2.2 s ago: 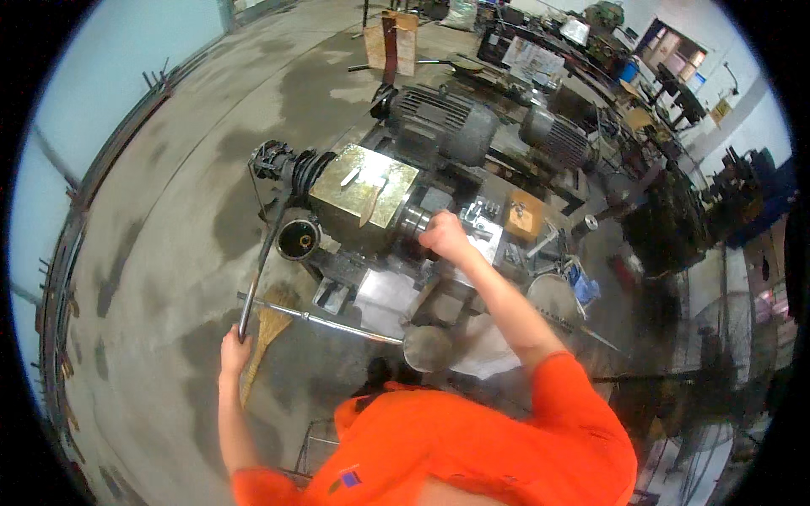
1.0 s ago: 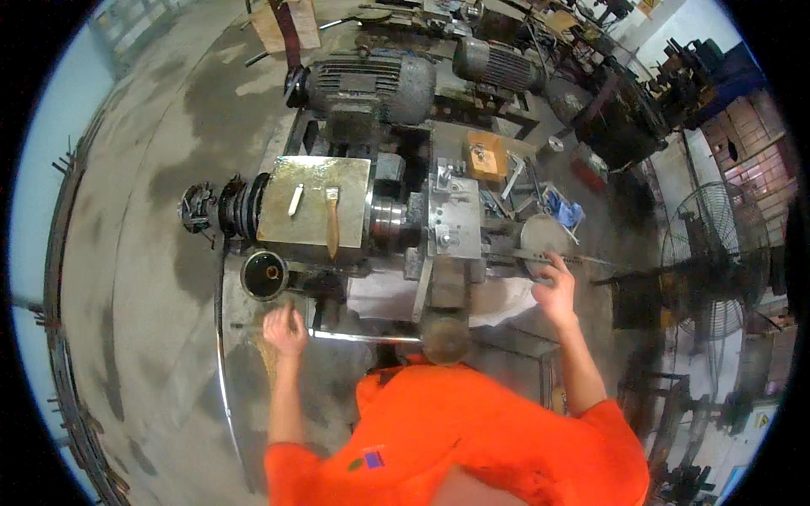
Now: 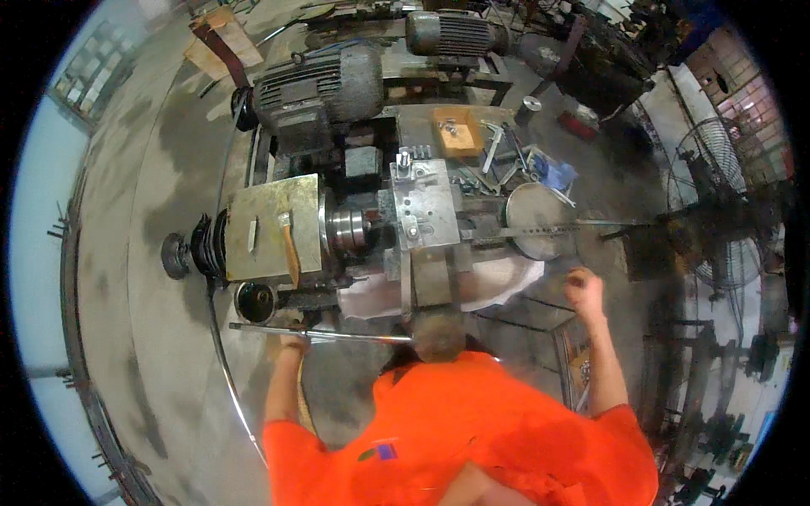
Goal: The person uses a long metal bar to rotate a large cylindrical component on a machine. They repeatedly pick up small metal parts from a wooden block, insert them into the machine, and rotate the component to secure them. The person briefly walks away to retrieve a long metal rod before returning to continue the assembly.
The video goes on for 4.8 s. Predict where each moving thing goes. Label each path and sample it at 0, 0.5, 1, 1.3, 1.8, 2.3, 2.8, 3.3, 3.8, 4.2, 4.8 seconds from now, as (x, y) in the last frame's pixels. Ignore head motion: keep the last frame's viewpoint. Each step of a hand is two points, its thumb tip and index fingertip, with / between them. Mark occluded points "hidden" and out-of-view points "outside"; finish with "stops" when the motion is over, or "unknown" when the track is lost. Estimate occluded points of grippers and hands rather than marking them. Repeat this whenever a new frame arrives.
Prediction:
straight chrome lever with round hub: (327, 334) (327, 334) (311, 336) stops
chrome lever on large disc: (610, 223) (603, 227) (591, 286) (580, 306) (576, 313) (572, 317) (569, 320) (565, 322) (565, 324) stops
steel tool slide block: (424, 204) (424, 204) (421, 203) (410, 205) (409, 206) stops
left hand: (304, 333)/(301, 328) (272, 343)/(265, 336) (273, 318)/(272, 319) stops
right hand: (570, 286)/(571, 275) (597, 238)/(602, 220) (602, 306)/(606, 302) (598, 343)/(603, 340) (587, 351)/(595, 350) (580, 360)/(587, 363) (575, 362)/(582, 367) (573, 362)/(581, 368) (571, 368)/(579, 372) (568, 372)/(574, 376) (563, 375)/(568, 377)

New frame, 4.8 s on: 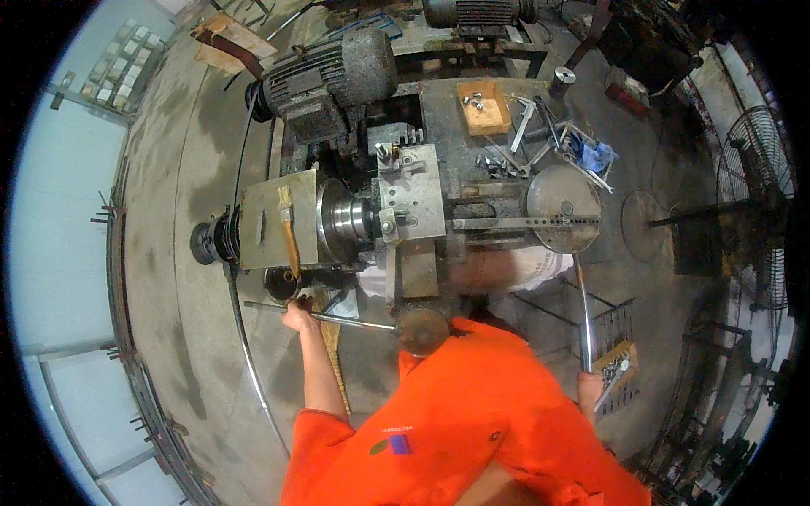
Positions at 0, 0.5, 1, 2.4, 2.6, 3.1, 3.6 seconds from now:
long curved metal lever: (248, 361) (248, 361) (248, 361) (248, 361) (248, 361) (267, 326) (286, 362)
chrome lever on large disc: (587, 323) (610, 298) (663, 243) stops
steel tool slide block: (410, 192) (415, 193) (428, 180) stops
small shiny metal part: hidden hidden (390, 209) hidden hidden (354, 223) (446, 200)
left hand: (295, 298)/(295, 297) (294, 295)/(297, 297) (300, 311)/(302, 309) (267, 405)/(262, 405) (272, 404)/(275, 408) (289, 378)/(279, 377) (498, 147)/(495, 150)
right hand: (585, 375)/(591, 378) (610, 313)/(622, 298) (609, 276)/(626, 254) (381, 224)/(383, 218) (384, 231)/(384, 221) (405, 227)/(406, 215) (541, 159)/(532, 145)

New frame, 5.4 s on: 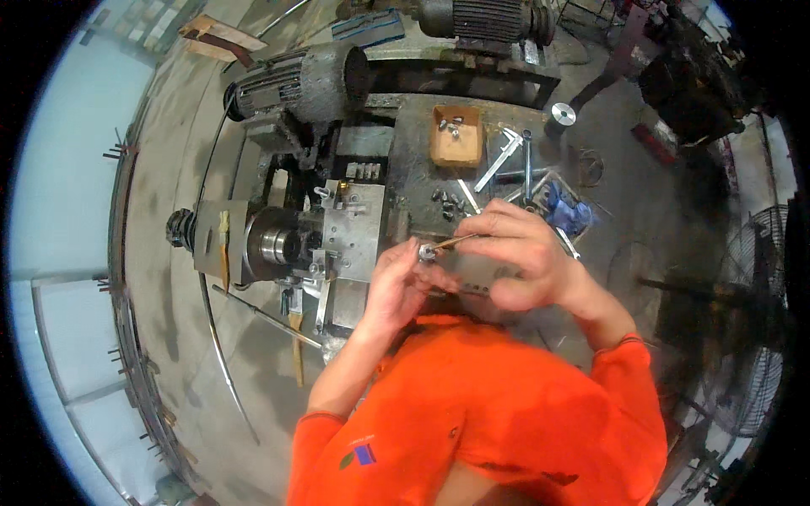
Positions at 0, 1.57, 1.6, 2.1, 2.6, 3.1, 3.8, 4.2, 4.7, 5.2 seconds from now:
small shiny metal part: (427, 253) (399, 257) (399, 257) (419, 255) (446, 231) (458, 188) (451, 137) hidden hidden hidden
small shiny metal part: hidden hidden hidden hidden hidden hidden hidden hidden (412, 182) (301, 245)
thin metal deburring tool: (456, 240) (414, 260) (413, 260) (433, 261) (465, 231) (523, 166) (463, 176) hidden hidden hidden
left hand: (407, 240)/(435, 254) (392, 260)/(399, 246) (391, 259)/(400, 247) (413, 255)/(421, 246) (440, 234)/(444, 223) (455, 181)/(453, 178) (451, 146)/(449, 135) (408, 184)/(409, 165) (272, 345)/(266, 334) (228, 365)/(217, 355)
right hand: (497, 281)/(471, 248) (449, 301)/(423, 270) (447, 301)/(424, 271) (463, 300)/(444, 270) (492, 272)/(473, 238) (539, 189)/(534, 163) (482, 207)/(476, 188) (447, 210)/(445, 207) (437, 204)/(421, 188) (323, 255)/(325, 244)

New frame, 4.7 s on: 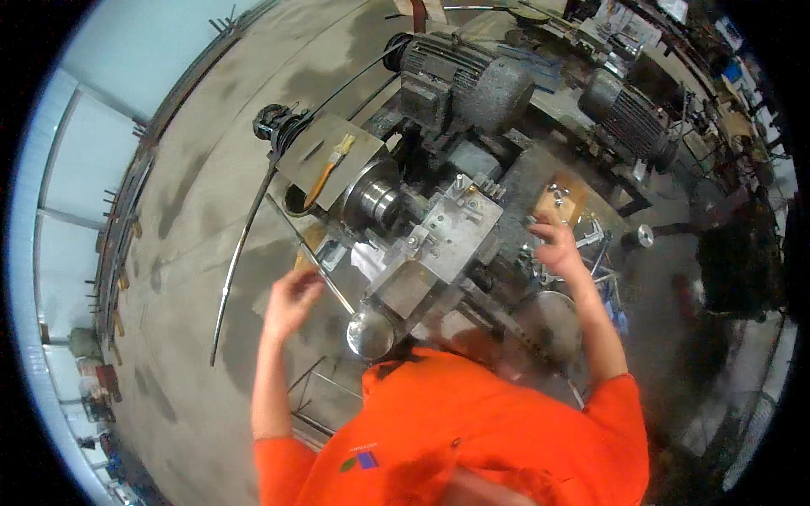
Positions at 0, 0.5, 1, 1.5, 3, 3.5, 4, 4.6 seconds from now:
long curved metal lever: (235, 262) (235, 262) (243, 238) (226, 218) (228, 227) stops
wooden-handled paintbrush: (327, 172) (327, 172) (327, 172) (327, 172) (387, 239) (337, 177) (323, 169) (323, 169)
small shiny metal part: (532, 221) (406, 211) (407, 204) (413, 206) (403, 220) (403, 220) (403, 220) hidden
left hand: (318, 284)/(316, 270) (235, 273)/(230, 258) (246, 280)/(243, 282) (213, 252)/(212, 246) (388, 246)/(396, 236) (333, 190)/(336, 177) (299, 241)/(299, 234) (325, 241)/(323, 237)
right hand: (534, 251)/(528, 230) (416, 233)/(422, 224) (413, 215)/(418, 212) (414, 219)/(424, 220) (465, 380)/(471, 370) (476, 387)/(483, 376) (516, 414)/(524, 406) (477, 427)/(489, 423)

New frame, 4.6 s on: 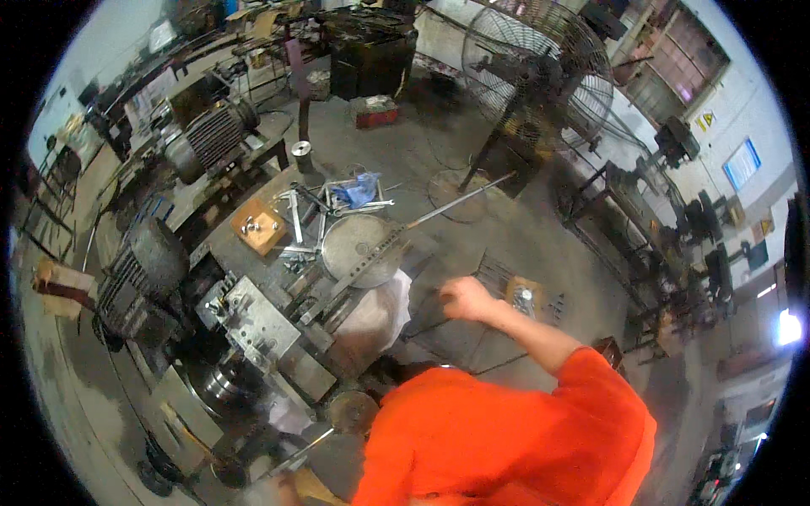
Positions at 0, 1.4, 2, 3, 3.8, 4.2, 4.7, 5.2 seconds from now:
straight chrome lever with round hub: (294, 458) (285, 477) stops
chrome lever on large disc: (461, 200) (476, 265) (470, 284) (469, 290) (462, 292) stops
left hand: (284, 465)/(280, 466) (258, 478)/(258, 476) (259, 473)/(254, 475) stops
right hand: (449, 310)/(446, 299) (513, 277)/(515, 269) (507, 308)/(517, 303) (503, 311)/(516, 310) (502, 316)/(514, 312) stops

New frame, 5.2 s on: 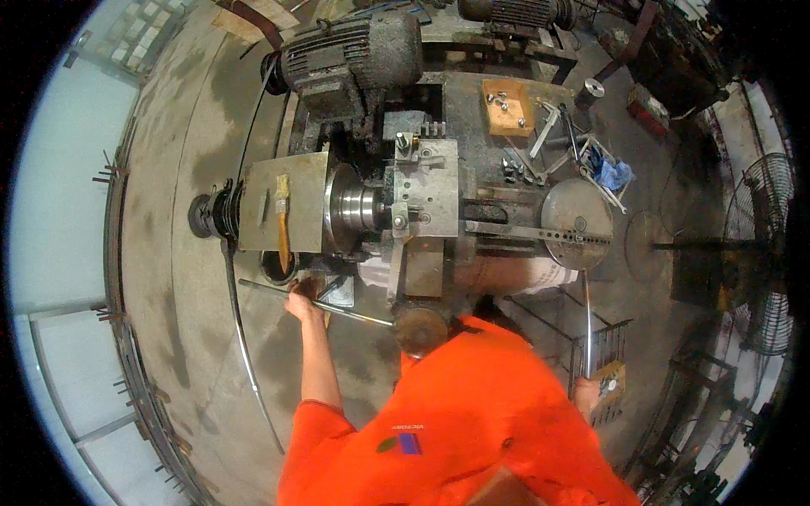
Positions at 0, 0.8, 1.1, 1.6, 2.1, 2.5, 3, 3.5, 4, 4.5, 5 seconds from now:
long curved metal lever: (240, 344) (240, 344) (240, 344) (240, 344) (240, 344) (240, 344) (240, 344) (240, 344) (240, 344) (260, 336) (260, 378)
chrome lever on large disc: (589, 330) (586, 331) (585, 332) (582, 332) (595, 320) (662, 260) stops
steel tool slide block: (425, 187) (425, 188) (425, 188) (423, 188) (428, 187) (442, 191) stops
small shiny metal part: hidden hidden hidden hidden hidden (396, 205) (396, 205) (396, 205) (389, 197) (420, 225) (459, 264)
left hand: (297, 284)/(296, 278) (299, 284)/(295, 278) (299, 283)/(295, 278) (297, 284)/(295, 279) (299, 282)/(297, 279) (303, 282)/(308, 279) (333, 288)/(332, 282) (339, 297)/(337, 294) (238, 369)/(230, 362) (285, 387)/(287, 389) (453, 266)/(455, 273)
right hand: (582, 380)/(589, 385) (579, 380)/(584, 387) (576, 382)/(580, 388) (572, 382)/(577, 388) (589, 342)/(601, 330) (645, 262)/(659, 246) (592, 332)/(593, 324) (589, 286)/(587, 277) (396, 214)/(389, 204) (392, 219)/(392, 210) (479, 314)/(469, 295)

